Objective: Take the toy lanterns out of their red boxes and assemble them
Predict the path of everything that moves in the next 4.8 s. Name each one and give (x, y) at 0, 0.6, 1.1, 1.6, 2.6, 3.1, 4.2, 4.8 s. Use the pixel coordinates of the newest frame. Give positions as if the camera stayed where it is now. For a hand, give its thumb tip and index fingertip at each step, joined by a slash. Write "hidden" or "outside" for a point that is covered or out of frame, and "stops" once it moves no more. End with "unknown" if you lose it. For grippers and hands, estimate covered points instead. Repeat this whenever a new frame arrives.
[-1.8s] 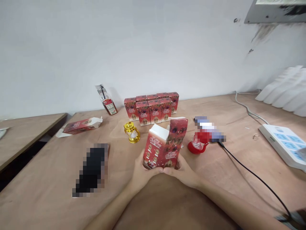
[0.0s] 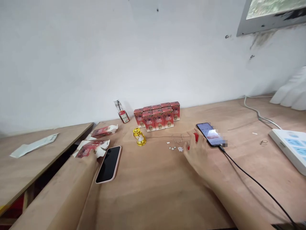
red toy lantern: (192, 141) (180, 147) (163, 155) (162, 153) (158, 150) (160, 150) (163, 148) (173, 148)
thin metal wire handle: hidden hidden (165, 146) (169, 145) (177, 144) (174, 142) (177, 142) (176, 135)
right hand: (189, 143)/(187, 134) (175, 150)/(180, 135) (169, 158)/(169, 151) unknown

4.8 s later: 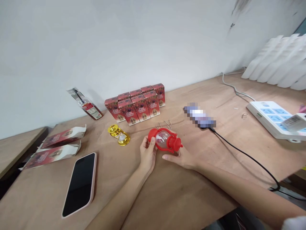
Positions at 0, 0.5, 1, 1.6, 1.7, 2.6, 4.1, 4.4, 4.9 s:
red toy lantern: (164, 141) (170, 136) (171, 136) (180, 127) (178, 128) (174, 133) (172, 134) (171, 134) (175, 131)
left hand: (154, 137)/(155, 135) (160, 141)/(159, 141) (160, 140)/(160, 141) (154, 133)/(154, 134) (153, 133)/(153, 131) (166, 142)/(166, 141) (165, 144)/(164, 130) (164, 142)/(161, 137) (163, 142)/(165, 144)
right hand: (161, 156)/(161, 133) (164, 143)/(166, 132) (165, 141)/(166, 134) (183, 122)/(179, 121) (181, 123)/(177, 123) (175, 126)/(171, 129) (172, 131)/(169, 135) (173, 131)/(169, 135) (178, 125)/(175, 129)

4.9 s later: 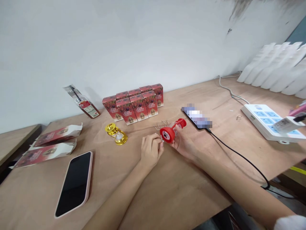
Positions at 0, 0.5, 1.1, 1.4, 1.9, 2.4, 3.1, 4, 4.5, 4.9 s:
red toy lantern: (173, 131) (179, 125) (175, 128) (172, 132) stops
left hand: (161, 142)/(162, 143) (166, 142)/(166, 145) (166, 142)/(166, 140) (163, 141)/(166, 138) (164, 142)/(166, 142) (165, 143)/(168, 141) (166, 142)/(166, 141) stops
right hand: (175, 126)/(172, 130) (184, 120)/(180, 123) (180, 122)/(175, 126) (174, 126)/(170, 131) (173, 127)/(169, 132) (173, 126)/(171, 131) (172, 127)/(170, 133) stops

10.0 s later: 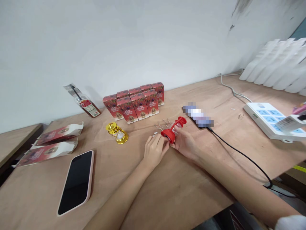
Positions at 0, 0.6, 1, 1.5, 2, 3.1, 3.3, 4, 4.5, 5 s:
left hand: (167, 141)/(167, 143) (168, 142)/(169, 141) (168, 142)/(170, 139) (169, 143)/(170, 142) (170, 142)/(171, 144) (169, 142)/(171, 141) (169, 142)/(169, 143) (162, 137)/(163, 139) (162, 137)/(163, 138) (162, 140)/(164, 140)

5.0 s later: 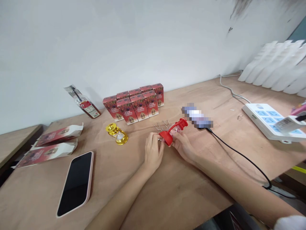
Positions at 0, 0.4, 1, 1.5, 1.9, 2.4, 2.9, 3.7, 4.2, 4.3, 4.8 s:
red toy lantern: (173, 132) (172, 132) (172, 133) (172, 133) (172, 133) (173, 132) (177, 127) (169, 134) (138, 127) (133, 127) (135, 128)
left hand: (162, 141)/(163, 141) (162, 140)/(161, 138) (159, 139)/(160, 141) (158, 139)/(161, 138) (159, 139)/(162, 138) (158, 140)/(160, 140) (157, 139)/(159, 139) (168, 145)/(161, 130) (144, 133)/(135, 127) (138, 131)/(128, 126) (139, 151)/(135, 140)
right hand: (171, 131)/(172, 133) (170, 132)/(171, 134) (168, 133)/(169, 134) (168, 133)/(170, 134) (167, 133)/(169, 132) (168, 132)/(171, 131) (183, 120)/(179, 125) (172, 131)/(166, 132) (163, 143)/(167, 128) (164, 142)/(167, 130) (162, 116)/(158, 105)

